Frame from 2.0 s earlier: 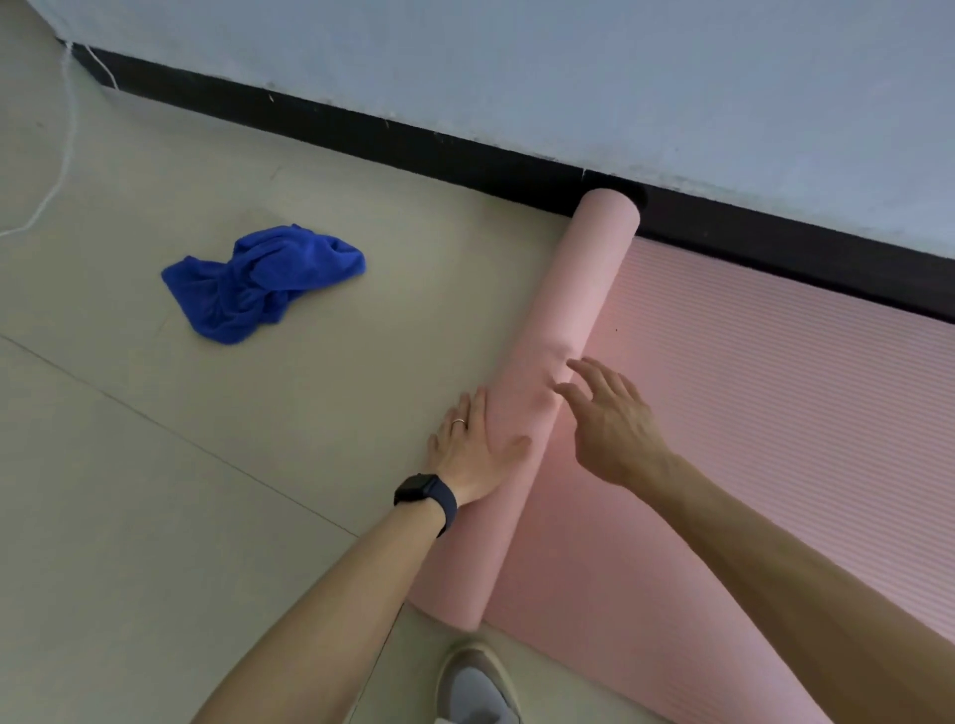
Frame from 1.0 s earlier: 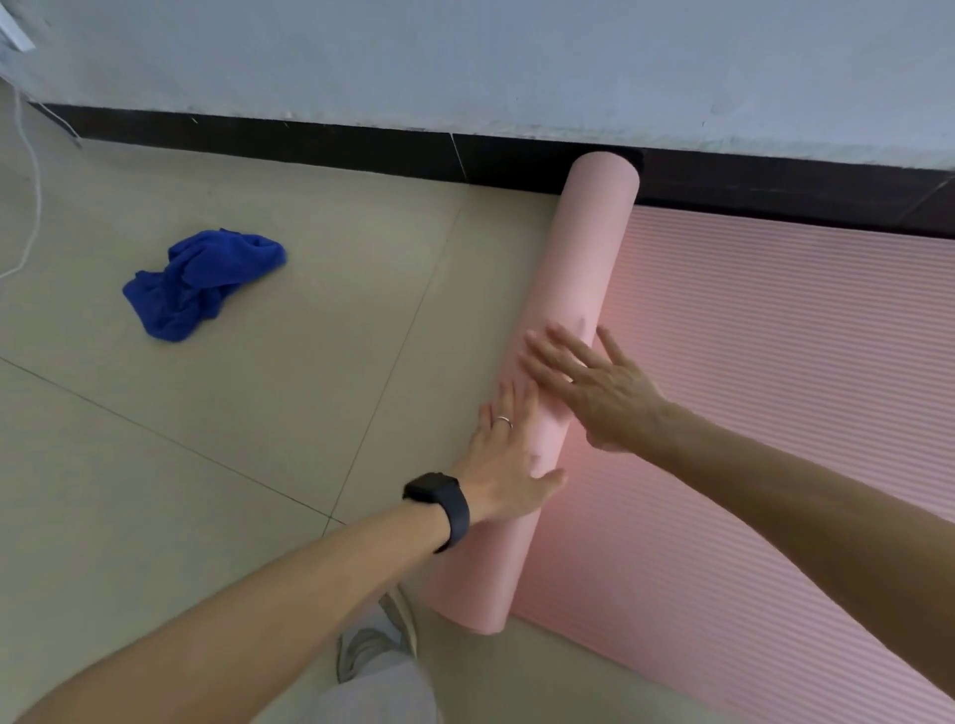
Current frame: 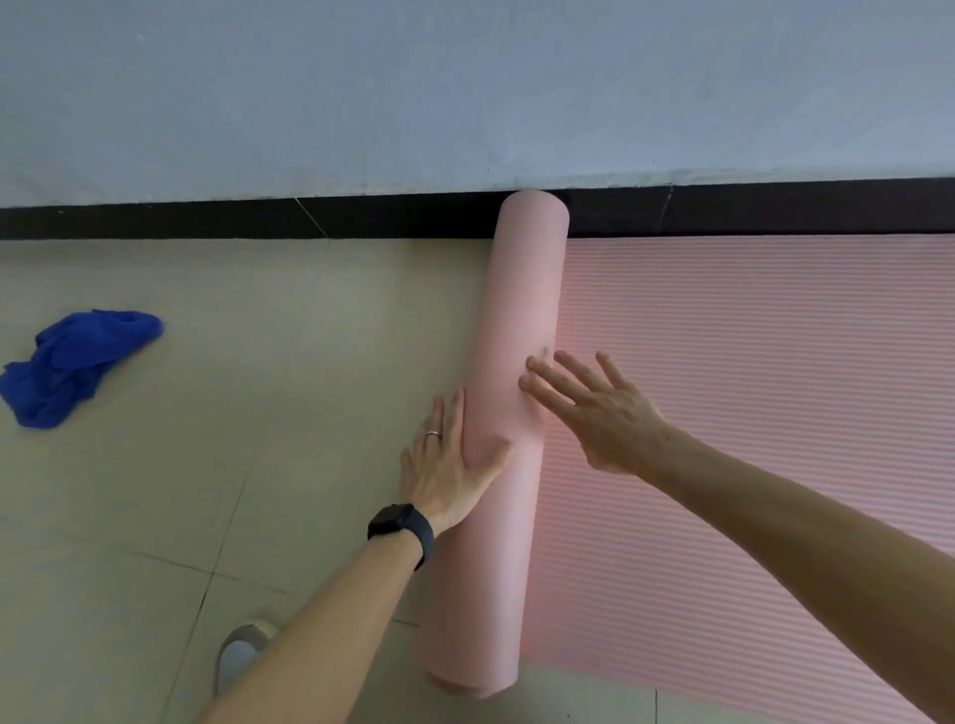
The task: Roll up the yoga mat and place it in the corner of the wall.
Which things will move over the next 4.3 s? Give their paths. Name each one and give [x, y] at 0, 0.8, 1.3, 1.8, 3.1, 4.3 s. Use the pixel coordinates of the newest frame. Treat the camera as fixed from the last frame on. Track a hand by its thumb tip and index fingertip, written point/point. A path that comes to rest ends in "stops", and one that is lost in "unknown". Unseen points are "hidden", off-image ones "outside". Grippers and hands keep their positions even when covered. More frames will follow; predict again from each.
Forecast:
pink yoga mat: [530, 440] [691, 462] [819, 470] outside outside outside
left hand: [508, 440]/[456, 383] [698, 446]/[649, 378] [798, 458]/[804, 387] outside outside outside
right hand: [586, 428]/[526, 371] [760, 480]/[765, 417] [807, 608]/[843, 524] [913, 714]/outside outside outside

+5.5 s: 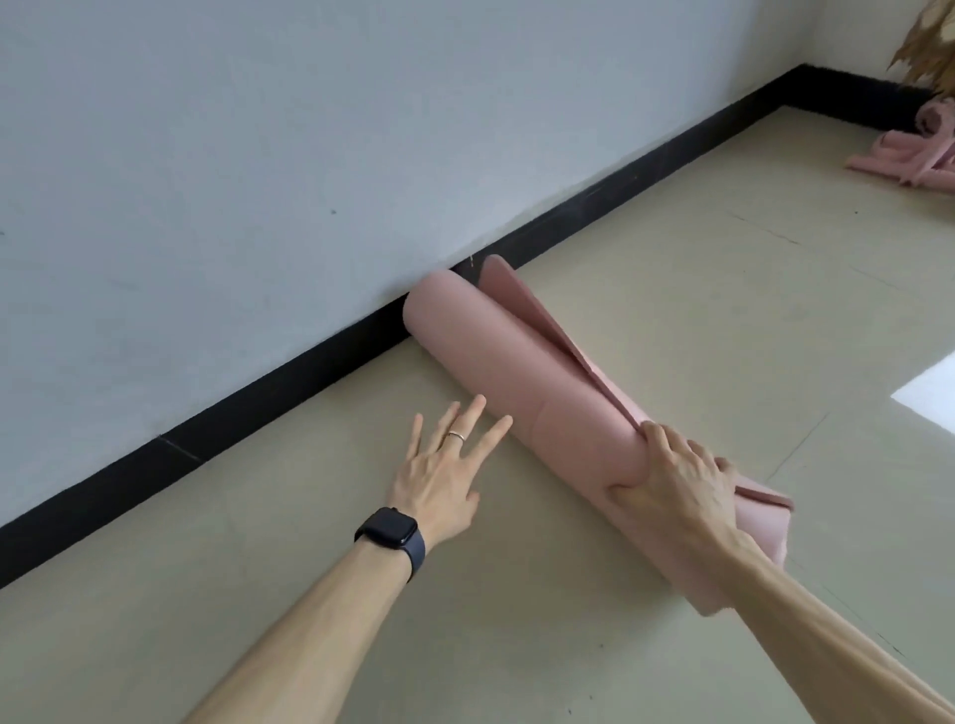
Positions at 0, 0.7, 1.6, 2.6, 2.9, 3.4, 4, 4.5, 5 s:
pink yoga mat: [585, 433] [191, 692] outside outside outside outside hidden hidden hidden
left hand: [473, 485]/[505, 407] outside/[90, 666] outside outside outside outside unknown
right hand: [613, 486]/[638, 433] [331, 714]/[301, 596] outside/[103, 696] outside outside outside unknown

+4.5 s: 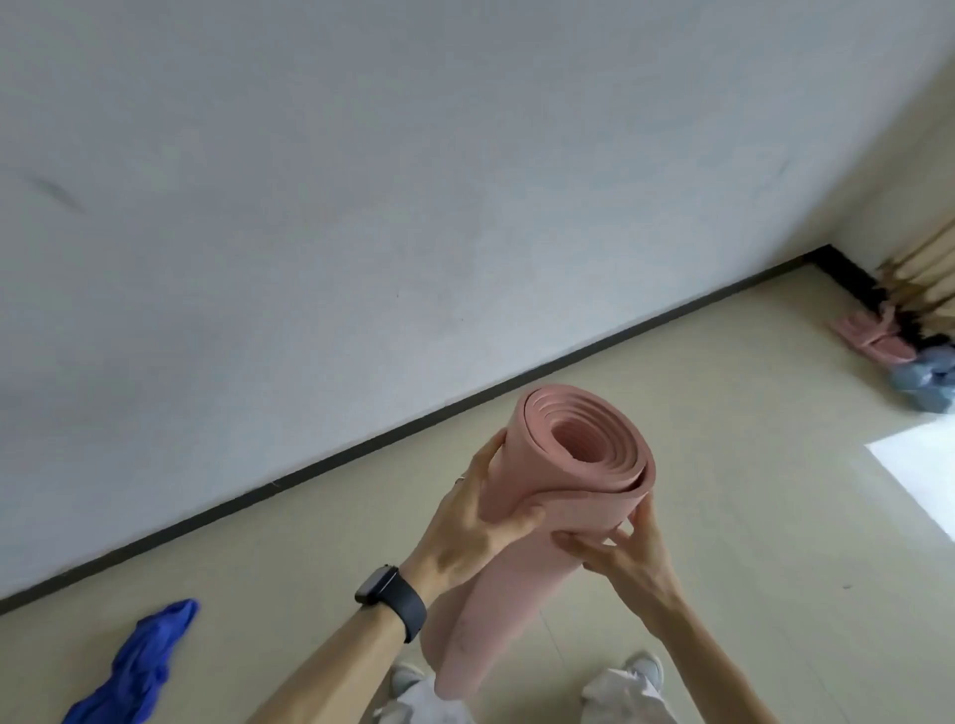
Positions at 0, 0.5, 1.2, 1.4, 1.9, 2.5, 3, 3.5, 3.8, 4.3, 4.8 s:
pink yoga mat: [537, 530] outside outside outside outside outside outside [931, 171] [936, 171] [930, 173] [938, 169]
left hand: [544, 508]/[510, 428] outside outside outside outside outside outside [939, 175]/[948, 143] [951, 169]/[953, 148] [935, 170]/[947, 144] [941, 176]/[947, 147]
right hand: [556, 541]/[609, 465] outside outside outside outside outside outside outside outside outside outside

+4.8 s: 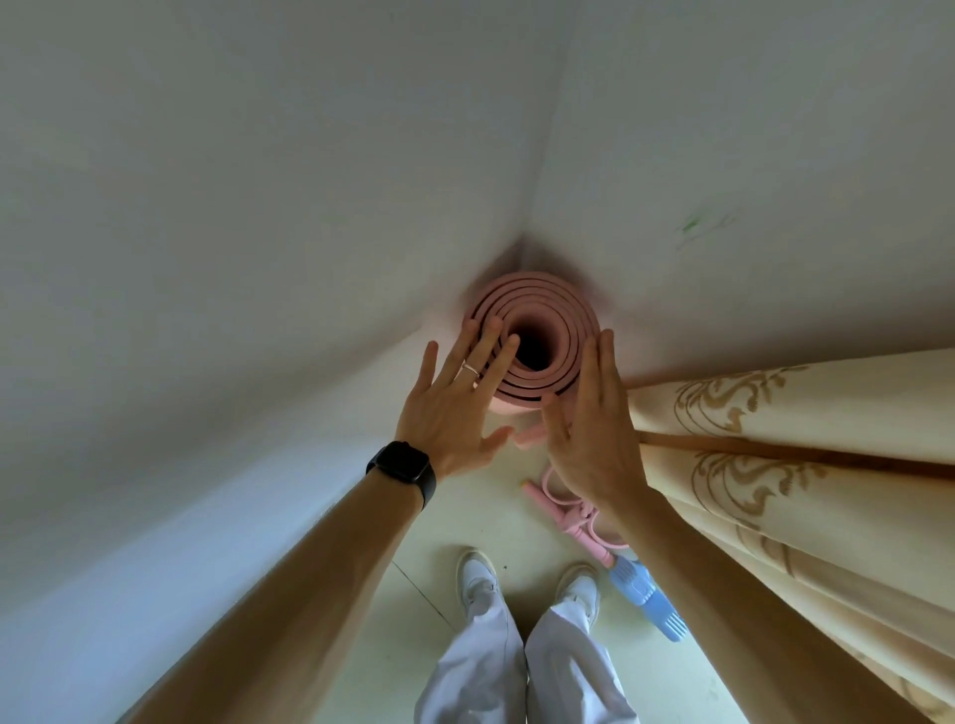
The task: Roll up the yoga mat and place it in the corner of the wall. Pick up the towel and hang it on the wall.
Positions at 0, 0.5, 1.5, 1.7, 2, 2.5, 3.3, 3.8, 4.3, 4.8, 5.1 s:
pink yoga mat: [531, 348] [544, 330] stops
left hand: [509, 421]/[507, 333] [480, 412]/[500, 336] unknown
right hand: [551, 387]/[593, 334] [577, 408]/[594, 354] unknown

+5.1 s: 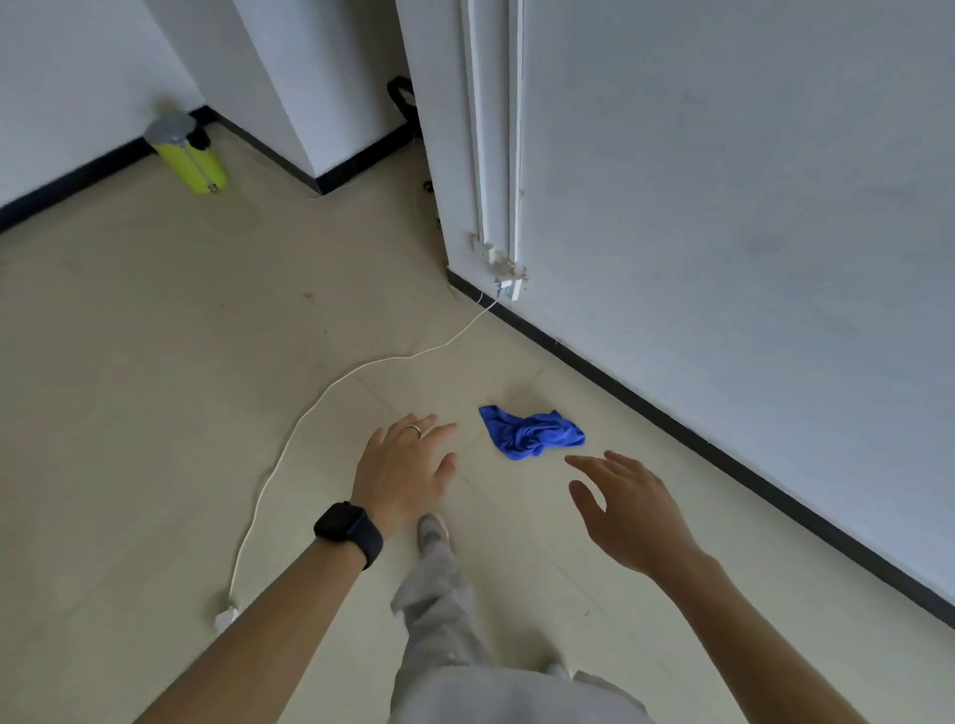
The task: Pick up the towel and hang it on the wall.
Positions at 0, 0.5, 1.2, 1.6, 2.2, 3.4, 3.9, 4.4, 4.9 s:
blue towel: [528, 431] [528, 431] [528, 431] [520, 442] [522, 374] [716, 677] outside hidden hidden
left hand: [449, 453]/[452, 420] [460, 353]/[469, 347] [474, 436]/[472, 419] [469, 451]/[470, 437] [497, 348]/[508, 339] [799, 502]/[797, 504] outside unknown
right hand: [577, 483]/[569, 454] [528, 392]/[534, 384] [524, 438]/[537, 413] [523, 452]/[527, 447] [537, 364]/[540, 360] outside unknown

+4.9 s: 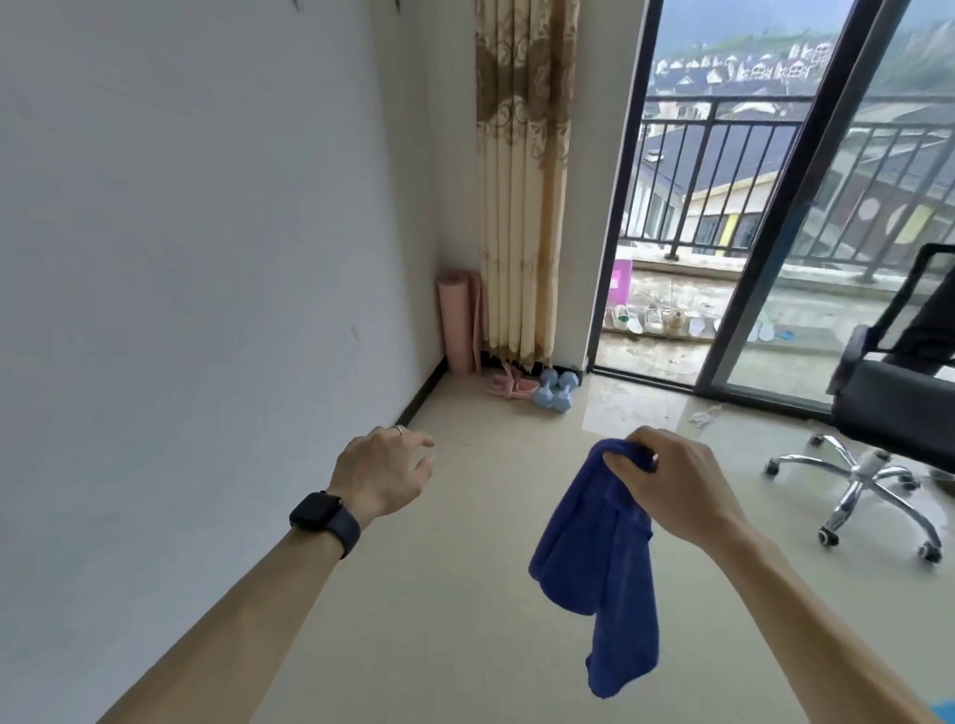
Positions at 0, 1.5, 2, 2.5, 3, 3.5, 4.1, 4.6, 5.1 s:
blue towel: [601, 560] [499, 205] [414, 186] [381, 157] [346, 137] [330, 103] [320, 108] [324, 120] [309, 103]
left hand: [430, 451]/[433, 436] [456, 188]/[451, 185] [408, 146]/[406, 148] [352, 89]/[354, 89] [316, 53]/[319, 61] [308, 15]/[305, 17] [300, 26]/[296, 24] [325, 86]/[310, 55] [362, 187]/[347, 172]
right hand: [614, 455]/[619, 466] [480, 177]/[486, 180] [409, 144]/[408, 153] [362, 105]/[361, 101] [338, 63]/[330, 62] [322, 23]/[315, 27] [313, 37]/[303, 16] [333, 93]/[323, 67] [376, 182]/[364, 171]

